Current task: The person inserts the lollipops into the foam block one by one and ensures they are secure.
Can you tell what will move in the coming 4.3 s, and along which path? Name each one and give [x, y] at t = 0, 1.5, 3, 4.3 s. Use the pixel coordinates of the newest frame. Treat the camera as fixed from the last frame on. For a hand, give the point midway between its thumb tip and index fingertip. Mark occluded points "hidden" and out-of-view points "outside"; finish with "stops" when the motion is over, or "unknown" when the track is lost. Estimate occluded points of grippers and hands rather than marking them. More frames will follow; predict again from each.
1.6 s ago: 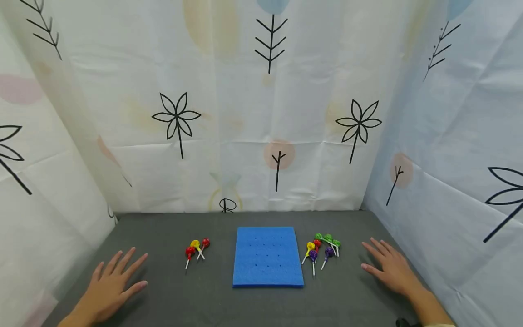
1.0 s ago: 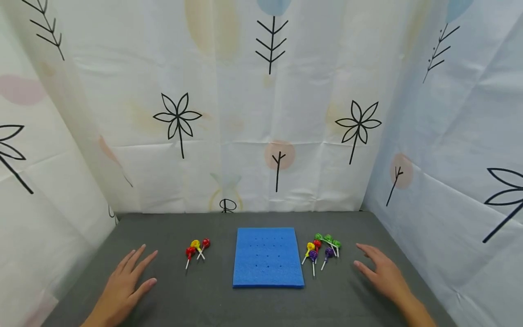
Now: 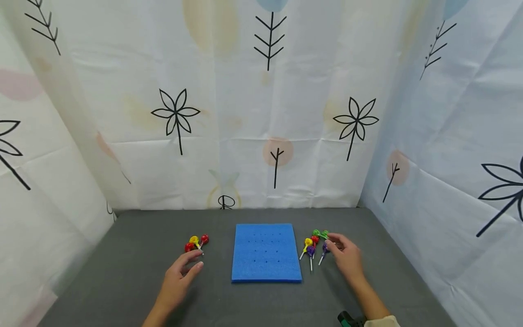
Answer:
purple lollipop: [311, 253] [311, 253] [312, 260] [303, 226]
left hand: [200, 259] [232, 264] [238, 268] [238, 269]
right hand: [327, 240] [308, 246] [309, 250] [302, 223]

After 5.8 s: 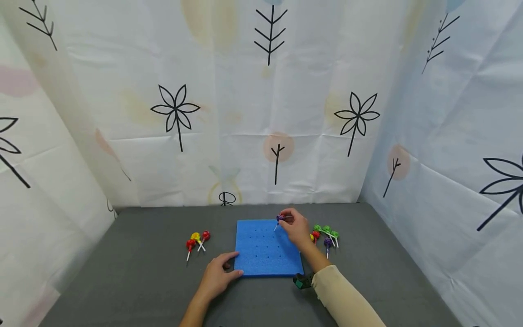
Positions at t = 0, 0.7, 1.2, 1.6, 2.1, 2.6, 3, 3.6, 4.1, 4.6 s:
right hand: [279, 218] [275, 219] [274, 218] [274, 218] [281, 213] [294, 214] [298, 221] [301, 232] [305, 238] [306, 237]

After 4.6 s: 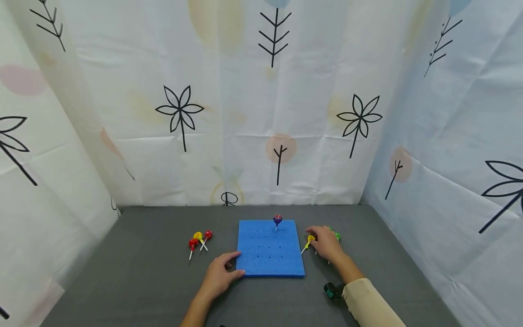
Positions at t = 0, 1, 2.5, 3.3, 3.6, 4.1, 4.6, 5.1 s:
yellow lollipop: [310, 241] [311, 240] [309, 224] [301, 217] [297, 216] [292, 217] [289, 219] [286, 220]
right hand: [308, 237] [309, 237] [309, 220] [299, 213] [296, 212] [290, 214] [286, 216] [284, 216]

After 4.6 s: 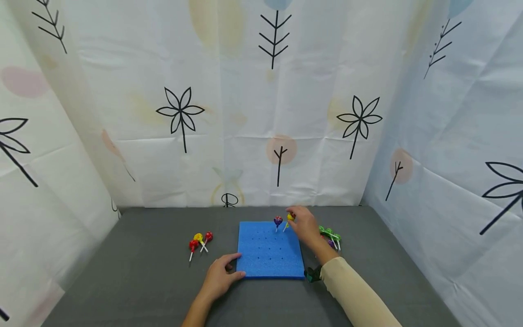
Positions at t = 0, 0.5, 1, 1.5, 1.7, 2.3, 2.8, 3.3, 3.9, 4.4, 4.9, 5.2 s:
right hand: [287, 217] [285, 217] [284, 218] [285, 218] [286, 218] [292, 213] [300, 209] [306, 215] [312, 223] stops

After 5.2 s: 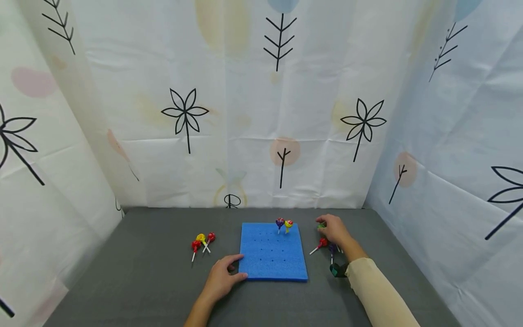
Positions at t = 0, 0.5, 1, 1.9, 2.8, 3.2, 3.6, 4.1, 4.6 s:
green lollipop: [320, 226] [317, 223] [315, 221] [304, 216] [281, 220] [275, 224] [270, 226] [270, 228] [270, 230]
right hand: [317, 228] [314, 224] [312, 222] [302, 215] [279, 217] [274, 223] [269, 226] [268, 228] [268, 231]

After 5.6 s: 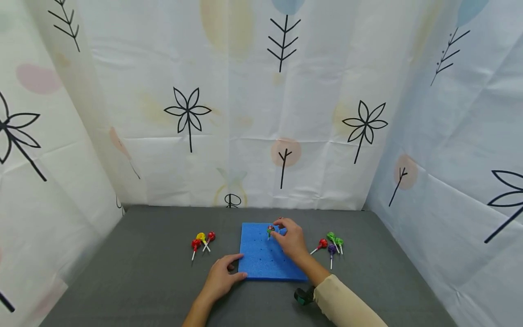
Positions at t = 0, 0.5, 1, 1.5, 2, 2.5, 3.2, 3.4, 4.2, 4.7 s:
red lollipop: [321, 245] [321, 245] [321, 245] [321, 245] [321, 245] [321, 244] [321, 240] [319, 239] [311, 241] [309, 243]
right hand: [271, 230] [281, 234] [295, 233] [310, 230] [316, 236] [319, 242] [319, 242] [317, 242] [308, 243] [305, 244]

